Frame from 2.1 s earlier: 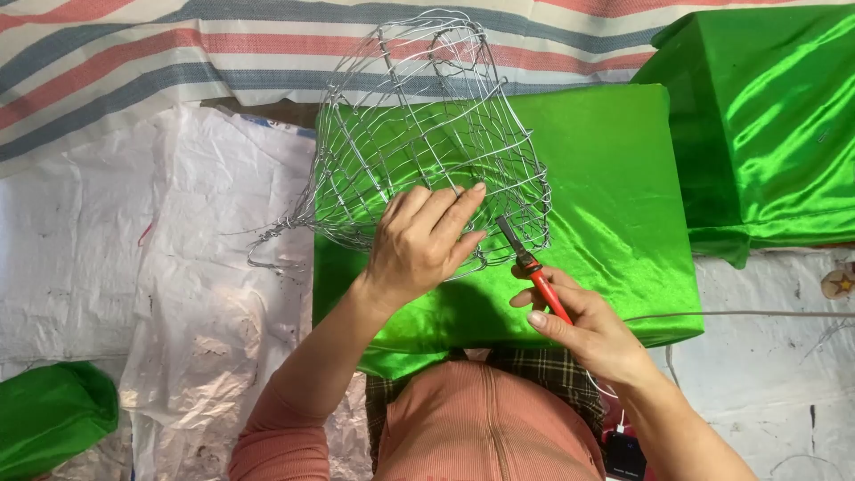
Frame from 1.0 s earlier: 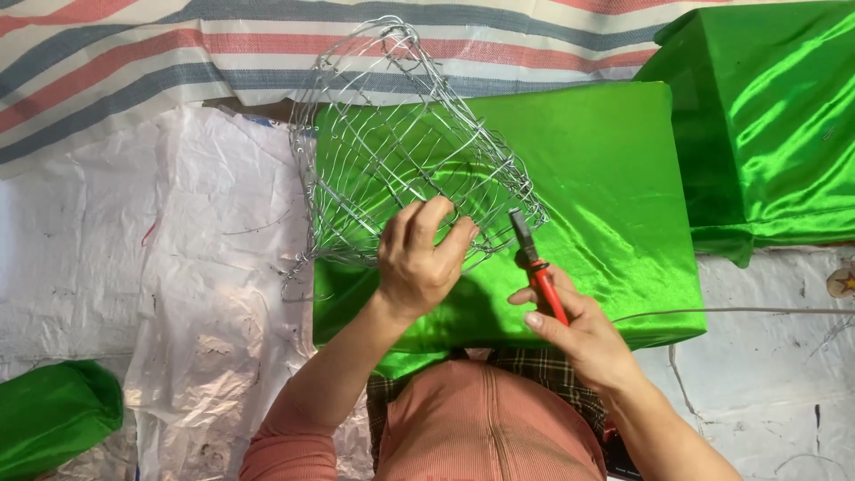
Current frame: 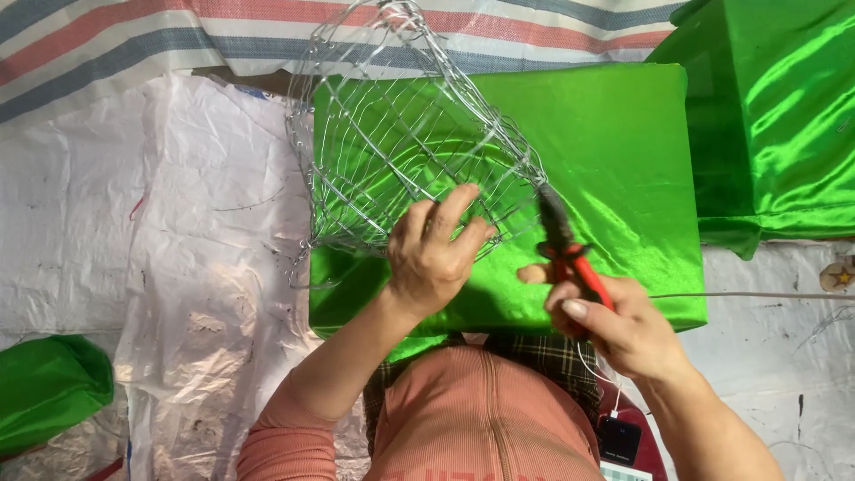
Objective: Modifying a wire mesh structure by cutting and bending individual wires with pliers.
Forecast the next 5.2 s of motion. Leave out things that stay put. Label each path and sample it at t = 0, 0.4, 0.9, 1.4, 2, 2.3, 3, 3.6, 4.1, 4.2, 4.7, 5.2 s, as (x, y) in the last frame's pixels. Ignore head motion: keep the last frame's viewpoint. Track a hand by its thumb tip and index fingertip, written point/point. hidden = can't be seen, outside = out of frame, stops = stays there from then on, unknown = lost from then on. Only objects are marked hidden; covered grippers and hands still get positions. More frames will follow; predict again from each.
silver wire mesh basket: (407, 138) (407, 135) (408, 135) (408, 135) (414, 134) (407, 135) (410, 137) (413, 131) (417, 115) (428, 114) (394, 95) (386, 87)
red-handled pliers: (568, 254) (552, 260) (539, 252) (561, 248) (570, 242) (551, 249) (548, 240) (556, 238) (587, 251) (585, 253) (586, 259) (572, 273)
left hand: (493, 221)/(475, 225) (487, 218)/(471, 219) (484, 216)/(469, 220) (483, 219)/(469, 225) (492, 215)/(472, 223) (487, 211)/(490, 195) (492, 205)/(487, 195) (481, 198)/(480, 191) (459, 144)/(465, 143) (459, 142)/(475, 145) (405, 129)/(352, 62) (385, 80)/(457, 17)
right hand: (566, 307)/(546, 317) (550, 315)/(539, 297) (536, 310)/(528, 299) (559, 306)/(551, 293) (562, 293)/(583, 284) (548, 304)/(544, 290) (544, 296)/(534, 285) (555, 299)/(545, 286) (579, 307)/(561, 295) (579, 310)/(561, 272) (573, 312)/(559, 299) (561, 325)/(546, 311)

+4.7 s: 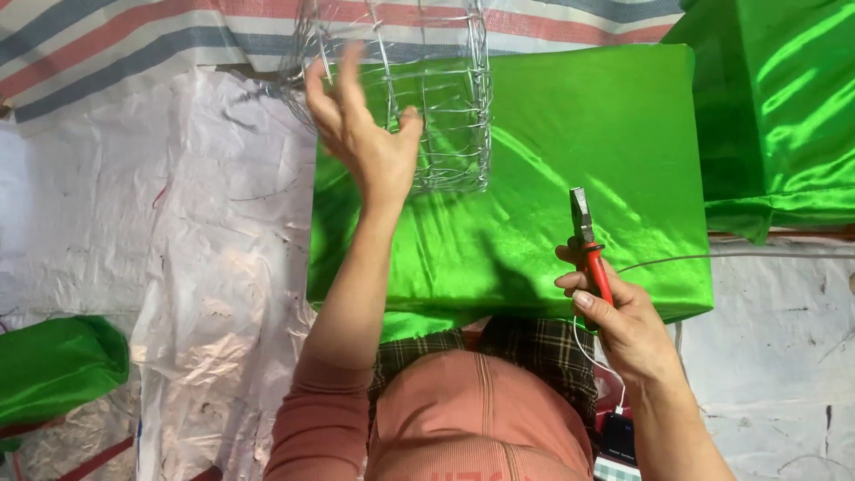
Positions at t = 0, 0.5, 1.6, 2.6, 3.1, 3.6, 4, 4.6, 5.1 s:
silver wire mesh basket: (397, 83) (385, 73) (427, 112) (405, 102) stops
red-handled pliers: (589, 249) (575, 262) (517, 279) (477, 259) (492, 276) (483, 265) (475, 252) (467, 258) (478, 272)
left hand: (408, 117)/(354, 49) (385, 66)/(455, 1) (492, 137)/(525, 112) (446, 210)/(444, 211) (453, 216)/(449, 203) (454, 214)/(462, 197) (450, 215)/(450, 193) (444, 219)/(441, 203) (446, 213)/(443, 205)
right hand: (575, 302)/(561, 289) (562, 314)/(547, 300) (529, 338)/(509, 326) (490, 306)/(472, 308) (498, 331)/(476, 320) (506, 316)/(479, 313) (507, 301)/(474, 301) (510, 291)/(451, 296) (510, 315)/(471, 316)

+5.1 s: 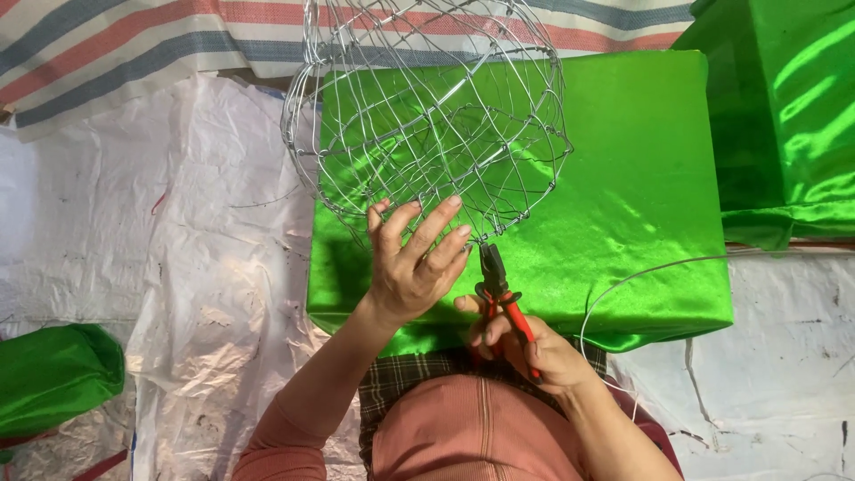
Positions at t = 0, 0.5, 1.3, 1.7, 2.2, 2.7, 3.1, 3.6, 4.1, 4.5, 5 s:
silver wire mesh basket: (427, 114) (429, 123) (430, 123) (430, 124) (430, 127) (434, 126) (434, 126) (433, 127) (437, 139) (446, 146) (439, 148)
red-handled pliers: (498, 298) (506, 302) (497, 285) (495, 289) (494, 293) (493, 299) (494, 298) (496, 294) (491, 301) (495, 304) (494, 326)
left hand: (464, 233)/(465, 228) (472, 241)/(474, 245) (467, 251)/(482, 254) (467, 268)/(475, 259) (471, 273)/(486, 269) (471, 306)/(482, 266) (476, 299)/(480, 263) (467, 259)/(488, 263) (473, 261)/(483, 273) (476, 293)/(486, 280) (472, 241)/(474, 221)
right hand: (533, 346)/(490, 344) (517, 356)/(491, 347) (541, 328)/(499, 336) (537, 327)/(490, 338) (541, 325)/(501, 345) (536, 332)/(494, 338) (535, 327)/(499, 339) (538, 322)/(502, 337) (533, 314)/(492, 323) (526, 313)/(508, 330) (499, 349)/(492, 358)

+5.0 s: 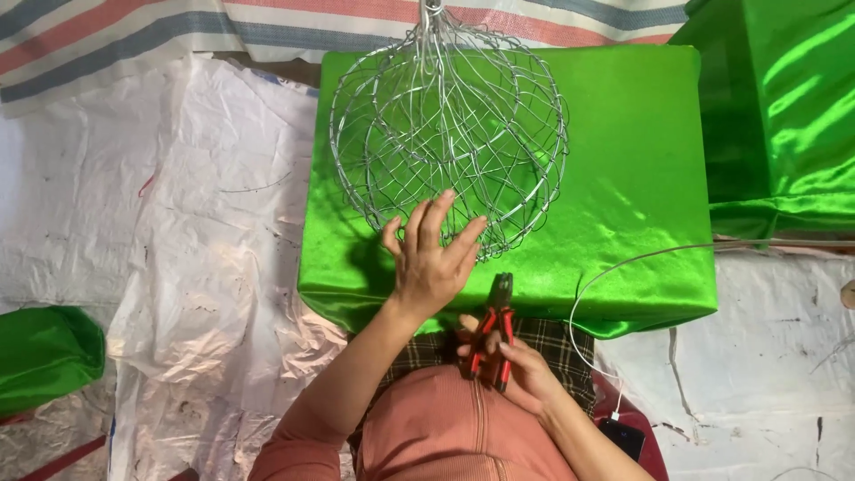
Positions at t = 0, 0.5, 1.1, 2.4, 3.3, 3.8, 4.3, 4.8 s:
red-handled pliers: (497, 321) (507, 298) (510, 272) (514, 271) (513, 271) (510, 270) (515, 270) (523, 271)
left hand: (478, 235)/(482, 215) (478, 244)/(478, 220) (478, 248)/(478, 229) (489, 258)/(479, 229) (483, 255)/(477, 232) (481, 255)/(479, 231) (484, 256)/(477, 231) (491, 259)/(476, 230)
right hand: (502, 344)/(494, 352) (495, 354)/(488, 341) (494, 299)/(511, 299) (500, 297)/(505, 283) (503, 289)/(511, 282) (500, 283)/(509, 283) (507, 287)/(515, 281) (528, 291)/(532, 283)

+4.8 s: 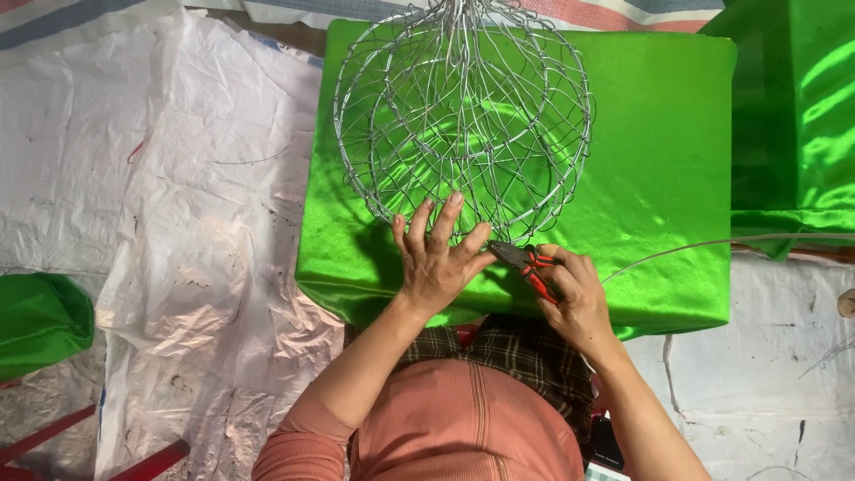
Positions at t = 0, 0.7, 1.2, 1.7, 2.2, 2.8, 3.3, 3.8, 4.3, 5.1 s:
red-handled pliers: (529, 265) (534, 267) (534, 291) (505, 293) (513, 290) (513, 287) (504, 303) (495, 295) (504, 269) (500, 281)
left hand: (497, 251)/(485, 222) (492, 246)/(485, 225) (492, 246)/(483, 223) (480, 236)/(482, 224) (478, 237)/(482, 225) (476, 229)/(480, 220) (483, 240)/(483, 218) (483, 239)/(482, 220) (482, 238)/(480, 219) (506, 225)/(484, 218)
right hand: (533, 285)/(538, 278) (555, 287)/(558, 253) (532, 327)/(541, 321) (532, 317)/(518, 323) (547, 306)/(533, 321) (550, 295)/(537, 323) (534, 334)/(514, 340) (495, 330)/(483, 321) (474, 287)/(500, 282) (470, 306)/(487, 290)

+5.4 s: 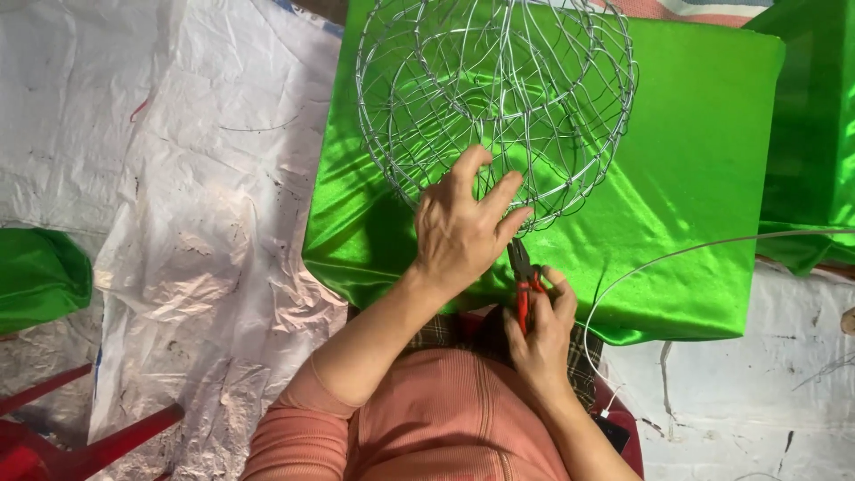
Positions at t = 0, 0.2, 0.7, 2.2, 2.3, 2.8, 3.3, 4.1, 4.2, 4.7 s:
red-handled pliers: (525, 278) (515, 289) (501, 276) (520, 278) (535, 259) (522, 237) (522, 236) (528, 255) (544, 252) (603, 235)
left hand: (530, 205)/(513, 181) (530, 195)/(507, 192) (529, 195)/(515, 181) (524, 181)/(511, 170) (529, 183)/(512, 170) (531, 182)/(513, 169) (531, 181)/(516, 168) (529, 172)/(517, 162) (524, 176)/(512, 165) (483, 201)/(477, 177)
right hand: (504, 309)/(520, 297) (504, 340)/(509, 317) (494, 326)/(500, 301) (495, 303)/(505, 283) (508, 275)/(526, 261) (505, 242)/(517, 238) (507, 245)/(516, 239) (503, 279)/(514, 263) (517, 273)/(531, 259) (567, 248)/(594, 249)

